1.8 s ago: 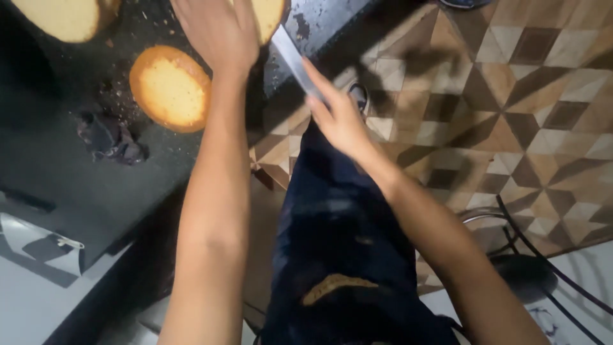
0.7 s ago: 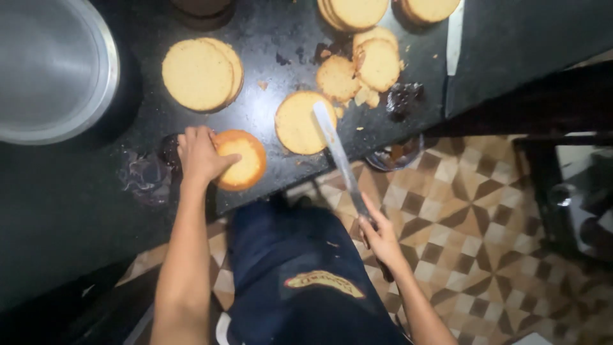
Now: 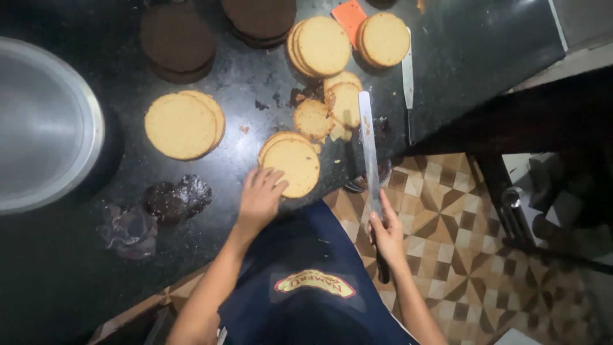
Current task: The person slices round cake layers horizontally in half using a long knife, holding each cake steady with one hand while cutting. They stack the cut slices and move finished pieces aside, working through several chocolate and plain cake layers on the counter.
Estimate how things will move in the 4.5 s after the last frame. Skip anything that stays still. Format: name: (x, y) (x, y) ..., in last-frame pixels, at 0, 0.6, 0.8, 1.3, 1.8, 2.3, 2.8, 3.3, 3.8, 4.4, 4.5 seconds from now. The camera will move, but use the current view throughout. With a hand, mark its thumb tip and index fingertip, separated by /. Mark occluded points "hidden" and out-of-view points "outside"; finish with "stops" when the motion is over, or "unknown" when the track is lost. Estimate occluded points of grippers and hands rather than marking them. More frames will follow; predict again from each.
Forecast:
long serrated knife with wooden handle: (372, 172) (410, 106) (428, 89) (447, 58) (450, 54) (452, 49) (449, 58) stops
plain cake slice with browned crust: (290, 169) (290, 170) (294, 177) outside outside outside outside outside outside hidden hidden
sliced round plain cake: (284, 156) (285, 164) (287, 172) outside outside outside outside outside outside hidden hidden
pile of plain cake trimmings: (330, 107) (330, 107) (330, 107) (330, 107) (330, 107) (336, 111) (340, 106) (300, 149) (308, 146) (299, 143) (299, 143)
dark chocolate cake trimming: (379, 129) (379, 129) (379, 129) (379, 129) (379, 129) (379, 129) (379, 129) (379, 129) (346, 123) (327, 120) (329, 121)
left hand: (276, 193)/(286, 183) (280, 163)/(269, 157) (284, 174)/(269, 164) outside outside (312, 101)/(298, 94) (335, 102)/(309, 81) (289, 138)/(265, 118) (314, 97)/(298, 78) (275, 115)/(275, 109) (275, 129)/(272, 114)
right hand: (372, 216)/(382, 192) (405, 139)/(415, 120) (419, 119)/(431, 103) (444, 76)/(449, 68) (445, 81)/(450, 75) (443, 74)/(447, 66) (391, 80)/(396, 67) (306, 123)/(309, 106) (338, 120)/(355, 107) (325, 130)/(331, 112) (327, 130)/(332, 113)

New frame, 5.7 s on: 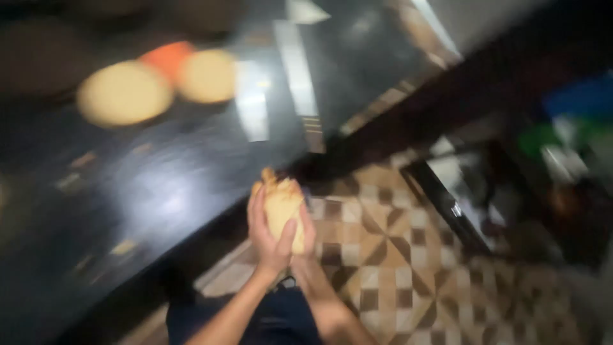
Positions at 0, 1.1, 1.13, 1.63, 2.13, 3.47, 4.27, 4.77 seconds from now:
pile of plain cake trimmings: (283, 211) outside outside outside outside hidden hidden hidden
left hand: (296, 220)/(265, 188) outside/(612, 109) outside outside outside unknown
right hand: (304, 206)/(290, 183) outside outside outside outside (435, 273)/(426, 281) (293, 266)/(275, 257) (161, 235)/(182, 196)

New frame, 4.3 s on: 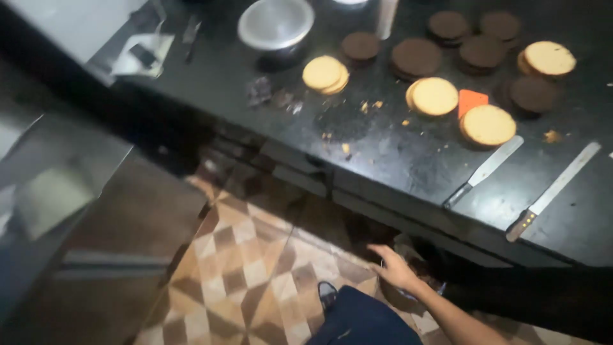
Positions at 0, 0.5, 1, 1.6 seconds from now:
glossy chocolate cake scraps: (286, 100) (286, 100) (286, 100) (300, 115)
right hand: (373, 267)/(371, 247) (346, 158)/(378, 153) (384, 127)/(405, 129) (320, 116)/(324, 109)

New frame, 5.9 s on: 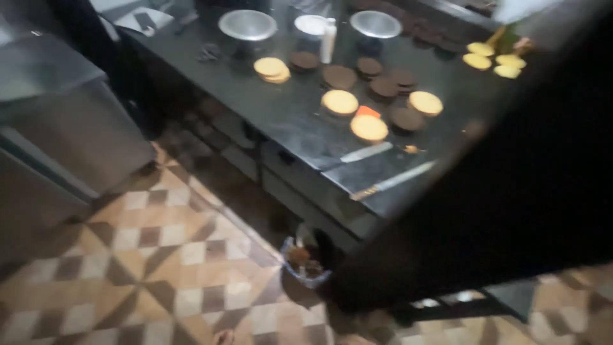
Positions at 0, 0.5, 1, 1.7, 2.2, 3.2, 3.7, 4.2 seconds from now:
metal cake turntable: (247, 25) (247, 25) (247, 25) (251, 39) (235, 18) outside stops
bowl of white cream: (312, 24) (312, 24) (312, 24) (307, 1) outside outside stops
blue-handled scissors: hidden hidden hidden hidden hidden (267, 3) outside outside
stack of plain cake layers: (272, 69) (272, 69) (272, 69) (272, 69) (272, 69) (278, 81) (274, 80) (260, 50)

